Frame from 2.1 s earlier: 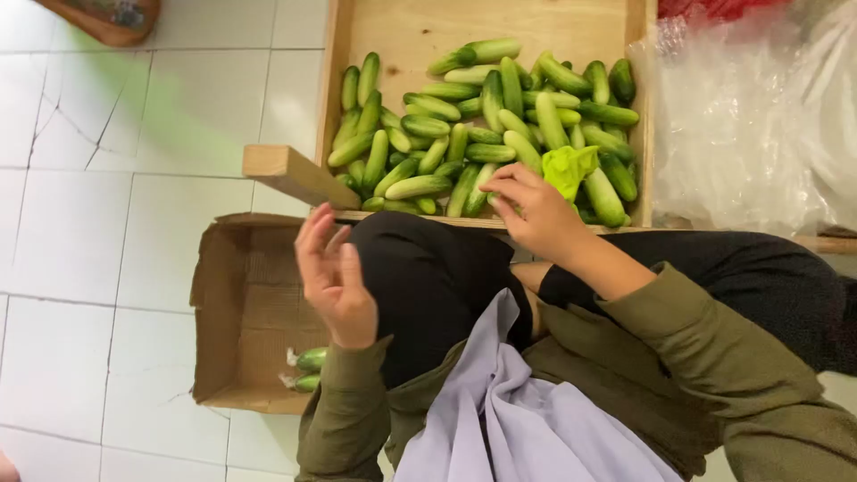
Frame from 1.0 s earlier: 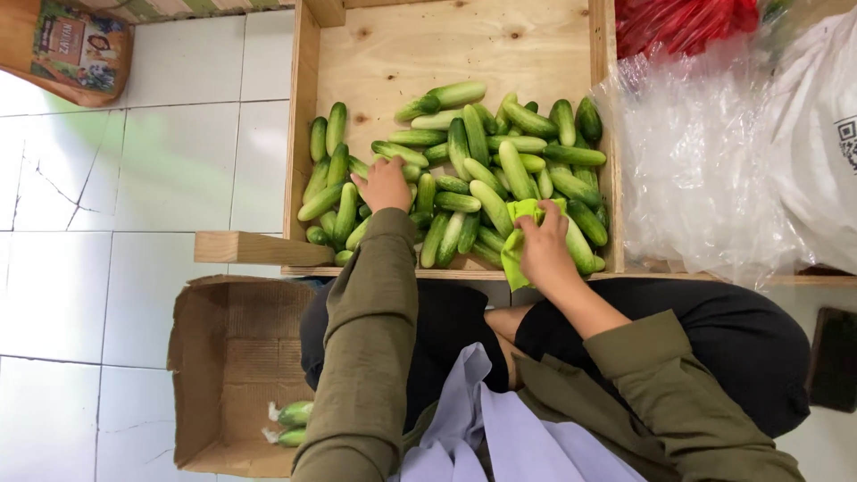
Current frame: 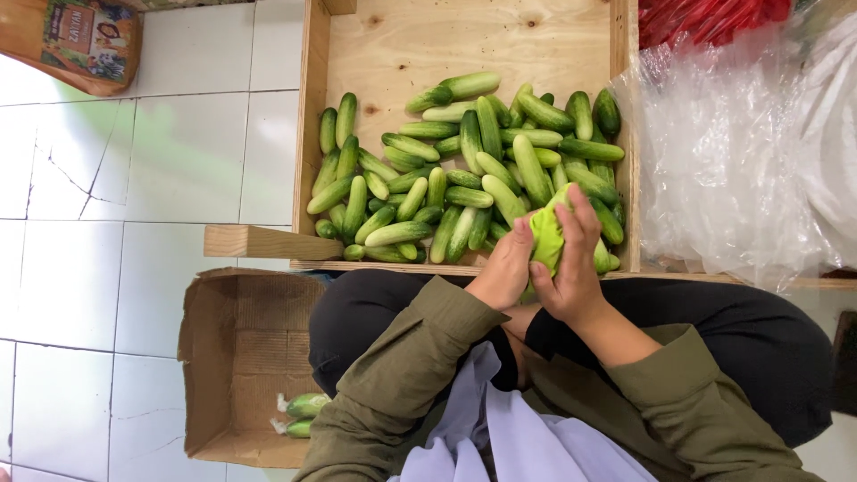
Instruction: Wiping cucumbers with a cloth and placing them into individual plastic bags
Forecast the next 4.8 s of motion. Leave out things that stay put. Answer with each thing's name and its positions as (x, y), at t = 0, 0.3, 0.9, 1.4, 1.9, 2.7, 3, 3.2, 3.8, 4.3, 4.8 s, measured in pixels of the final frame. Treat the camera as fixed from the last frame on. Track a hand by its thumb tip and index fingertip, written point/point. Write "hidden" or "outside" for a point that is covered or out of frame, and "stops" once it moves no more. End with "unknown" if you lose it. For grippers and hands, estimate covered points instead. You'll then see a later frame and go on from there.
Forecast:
lime green cloth: (549, 234) (567, 242) (532, 238) (576, 242) (513, 259) (525, 235) (525, 246) (557, 235) (530, 219) (564, 208) (513, 231)
green cucumber: (546, 234) (555, 242) (535, 217) (569, 242) (522, 219) (527, 250) (529, 248) (546, 267) (527, 248) (558, 268) (513, 234)
left hand: (526, 216)/(567, 207) (551, 233)/(576, 222) (502, 204)/(546, 197) (576, 248)/(585, 245) (507, 201)/(537, 205) (513, 208)/(523, 205) (526, 212)/(544, 214) (552, 233)/(567, 237) (523, 210)/(533, 204) (573, 227)/(580, 226) (497, 200)/(508, 201)
right hand: (533, 263)/(556, 204) (562, 237)/(583, 204) (518, 254)/(537, 201) (602, 204)/(581, 183) (511, 286)/(515, 233) (530, 263)/(530, 212) (528, 274)/(531, 222) (568, 240)/(568, 192) (524, 272)/(530, 221) (600, 224)/(588, 199) (517, 285)/(502, 262)

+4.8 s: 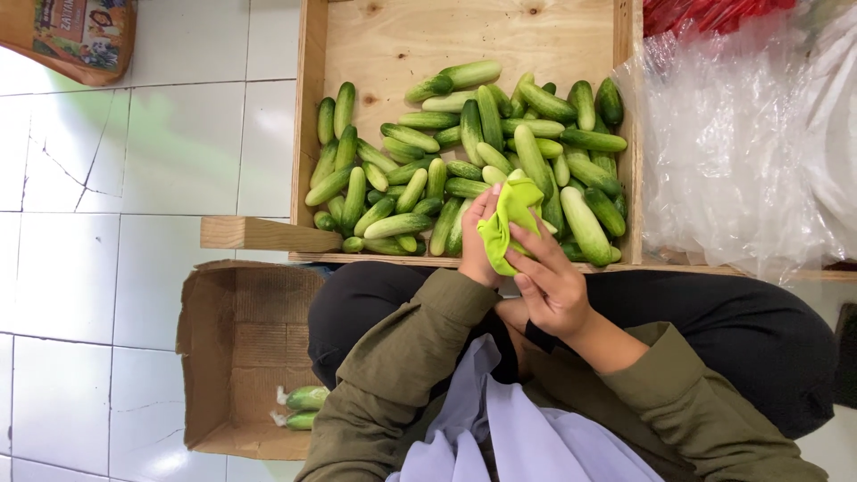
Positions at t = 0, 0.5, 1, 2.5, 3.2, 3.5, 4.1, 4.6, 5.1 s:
lime green cloth: (512, 221) (548, 211) (523, 223) (559, 214) (592, 212) (575, 217) (590, 215) (555, 225) (549, 228)
green cucumber: (512, 225) (552, 265) (519, 225) (543, 254) (550, 244) (558, 251) (576, 264) (548, 229) (539, 230)
left hand: (496, 191)/(508, 192) (564, 228)/(571, 237) (494, 195)/(521, 198) (557, 221)/(569, 223) (545, 214)/(565, 204) (553, 220)/(570, 209) (571, 264)/(590, 239) (532, 218)/(543, 201) (529, 207)/(545, 205)
right hand: (515, 275)/(500, 252) (575, 213)/(558, 186) (515, 286)/(531, 228) (576, 235)/(594, 194) (639, 217)/(600, 195) (619, 247)/(602, 203) (637, 200)/(600, 184) (571, 237)/(563, 189) (535, 261)/(549, 205)

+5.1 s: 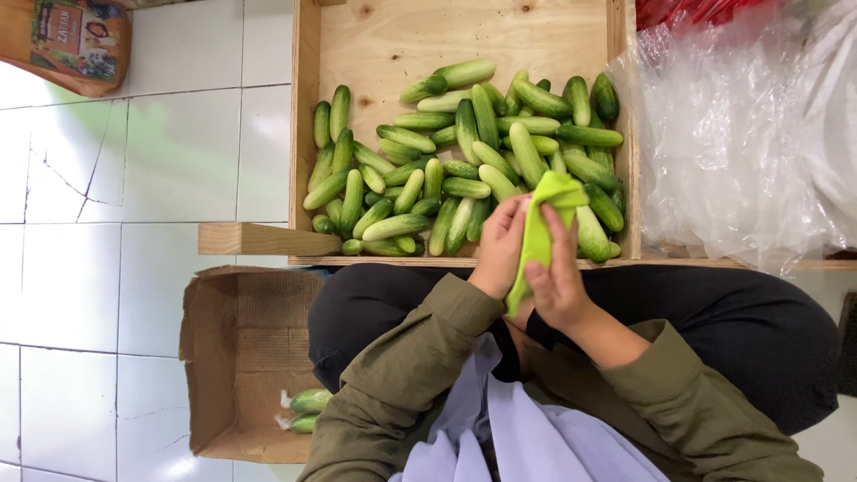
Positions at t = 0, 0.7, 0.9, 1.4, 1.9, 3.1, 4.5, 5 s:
lime green cloth: (544, 225) (524, 213) (548, 212) (537, 219) (549, 216) (548, 245) (537, 248) (537, 248)
green cucumber: (534, 228) (519, 227) (539, 228) (529, 230) (539, 229) (542, 214) (614, 204) (635, 191)
left hand: (524, 205)/(541, 202) (504, 195)/(521, 201) (532, 208)/(546, 222) (521, 196)/(528, 206) (531, 195)/(543, 195) (543, 207)/(543, 190) (608, 118)/(614, 99) (608, 98)/(601, 80)
right hand: (530, 258)/(543, 202) (508, 256)/(519, 207) (546, 215)/(559, 181) (523, 246)/(546, 202) (535, 234)/(571, 195) (562, 217)/(547, 214) (604, 225)/(620, 188) (612, 208)/(639, 171)

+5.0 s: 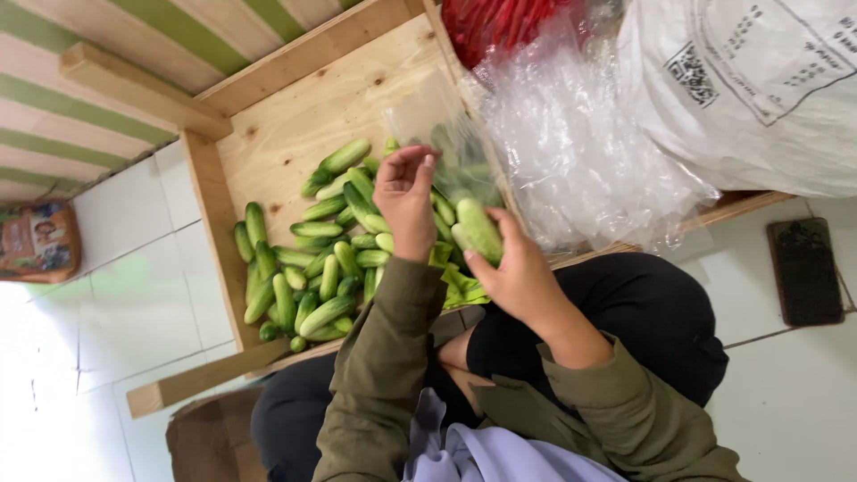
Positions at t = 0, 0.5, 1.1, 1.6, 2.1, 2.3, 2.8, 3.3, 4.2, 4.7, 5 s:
green cucumber: (479, 233) (459, 263) (453, 252) (453, 278) (459, 263) (449, 276) (371, 287) (382, 289) (371, 287) (339, 291) (317, 291)
clear plastic bag: (439, 141) (412, 275) (405, 276) (403, 266) (408, 281) (407, 279) (416, 273) (386, 299) (372, 240) (304, 237) (266, 254)
left hand: (433, 159)/(419, 147) (394, 282)/(374, 255) (414, 291)/(401, 283) (400, 288)/(401, 290) (405, 303)/(395, 301) (404, 302)/(394, 297) (425, 318)/(408, 275) (419, 316)/(392, 276) (396, 291)/(398, 278) (329, 273)/(332, 250) (296, 274)/(306, 250)
right hand: (464, 256)/(479, 213) (437, 285)/(446, 265) (440, 279)/(451, 228) (445, 295)/(455, 259) (450, 272)/(461, 241) (439, 290)/(450, 254) (375, 287)/(366, 254) (383, 293)/(383, 292) (444, 243)/(433, 211) (416, 276)/(415, 275) (430, 270)/(427, 278)

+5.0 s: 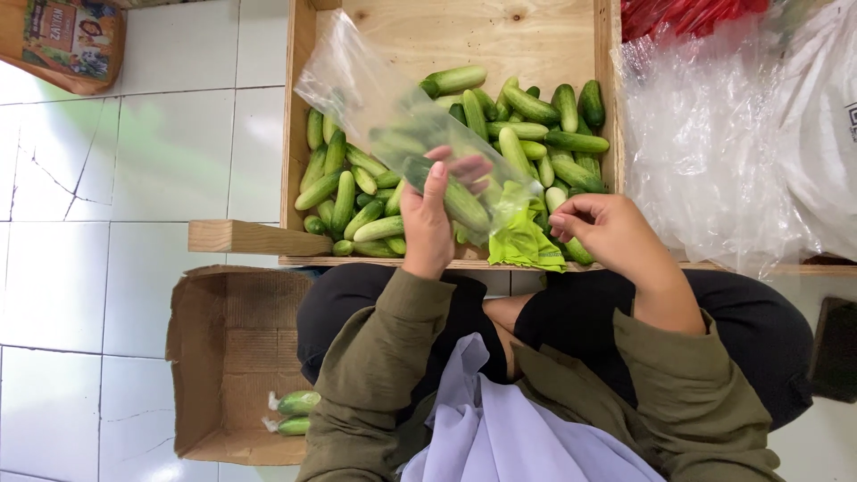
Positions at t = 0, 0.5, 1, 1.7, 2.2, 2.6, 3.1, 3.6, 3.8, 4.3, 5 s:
green cucumber: (447, 194) (484, 213) (499, 223) (530, 233) (539, 246) (504, 217) (494, 202) (492, 193) (504, 196) (505, 197) (482, 238)
clear plastic bag: (412, 134) (485, 146) (517, 161) (561, 193) (593, 213) (506, 156) (477, 137) (476, 131) (487, 133) (474, 146) (459, 169)
left hand: (440, 167)/(449, 148) (505, 199)/(504, 175) (530, 217)/(524, 177) (556, 247)/(556, 193) (561, 265)/(567, 219) (528, 206)/(523, 166) (501, 180)/(499, 176) (487, 186)/(498, 175) (503, 185)/(501, 169) (511, 190)/(507, 162) (491, 174)/(498, 170)
right hand: (555, 219)/(549, 225) (545, 243)/(546, 238) (554, 248)/(560, 197) (589, 216)/(584, 174) (704, 148)/(699, 147) (551, 212)/(553, 186) (510, 216)/(514, 210) (490, 225)/(493, 222) (496, 218)/(524, 189) (505, 216)/(522, 187) (489, 229)/(489, 226)

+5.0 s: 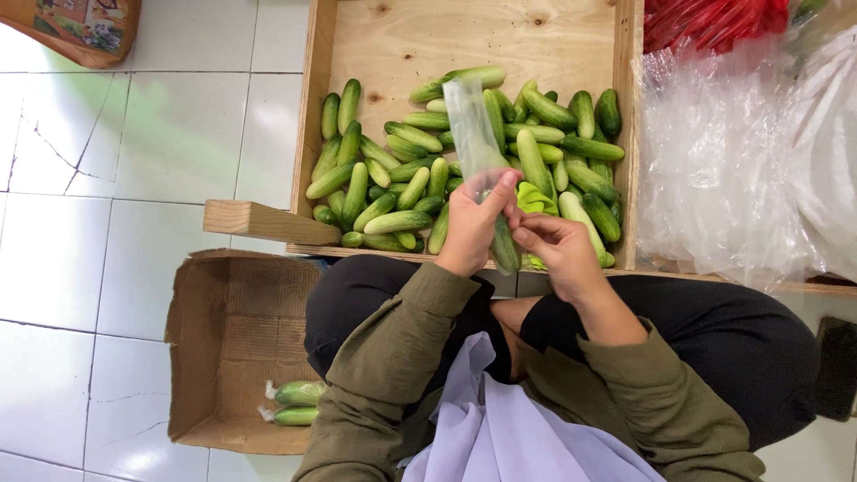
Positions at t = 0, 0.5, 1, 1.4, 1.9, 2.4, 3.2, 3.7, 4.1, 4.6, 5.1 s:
green cucumber: (501, 238) (533, 271) (528, 289) (534, 296) hidden hidden (581, 288) (566, 229) (527, 216) (551, 207) (574, 221)
clear plastic bag: (482, 167) (583, 208) (593, 236) (599, 252) (569, 237) (572, 239) (579, 277) (560, 223) (523, 202) (536, 197) (548, 206)
left hand: (515, 175)/(520, 171) (584, 251)/(563, 263) (595, 266)/(567, 284) (602, 275)/(574, 291) (568, 241)/(548, 245) (576, 265)/(557, 262) (564, 228)/(565, 221) (553, 208)/(540, 212) (527, 197)/(517, 201) (534, 198)/(522, 200) (543, 208)/(538, 203)
right hand: (508, 230)/(508, 227) (566, 210)/(581, 204) (621, 252)/(610, 179) (641, 220)/(641, 211) (574, 247)/(567, 209) (601, 240)/(597, 256) (581, 201)/(564, 185) (511, 226)/(507, 224) (506, 233)/(502, 228) (529, 219)/(526, 218) (549, 214)/(550, 218)

